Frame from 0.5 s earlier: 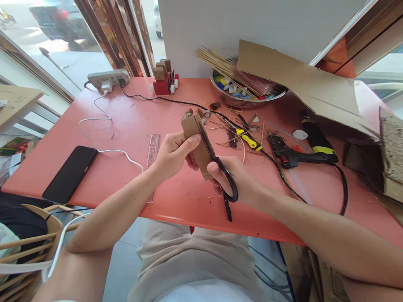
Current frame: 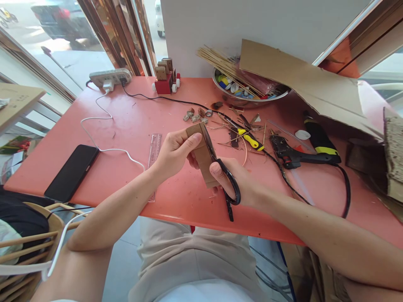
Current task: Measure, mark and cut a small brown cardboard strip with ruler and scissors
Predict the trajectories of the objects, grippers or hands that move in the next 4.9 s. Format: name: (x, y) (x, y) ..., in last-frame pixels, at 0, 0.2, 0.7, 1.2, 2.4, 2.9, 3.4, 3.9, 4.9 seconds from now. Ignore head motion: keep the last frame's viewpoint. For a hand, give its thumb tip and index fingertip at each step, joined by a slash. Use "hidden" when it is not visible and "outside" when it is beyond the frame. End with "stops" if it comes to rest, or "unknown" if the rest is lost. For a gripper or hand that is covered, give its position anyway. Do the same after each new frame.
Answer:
small brown cardboard strip: (203, 154) (203, 154) (206, 159) (204, 158) (199, 142) (199, 139) (206, 137) (209, 148) (206, 159)
black-handled scissors: (218, 163) (218, 162) (220, 164) (218, 162) (244, 126) stops
black marker pen: (228, 205) (228, 205) (228, 205) (228, 205) (228, 205) (228, 205) (228, 205) (228, 205) (283, 142)
left hand: (218, 129)/(197, 148) (220, 131)/(199, 150) (224, 137)/(200, 155) (218, 130)/(198, 151) (199, 114)/(185, 135) (200, 122)/(185, 129) (208, 129)/(187, 133) (202, 141)/(199, 142) (191, 163)/(201, 155)
right hand: (209, 165)/(210, 180) (208, 163)/(210, 180) (207, 164)/(197, 180) (200, 162)/(209, 179) (217, 133)/(249, 138) (247, 143)/(262, 136) (203, 147)/(219, 153) (212, 145)/(218, 152) (232, 156)/(241, 155)

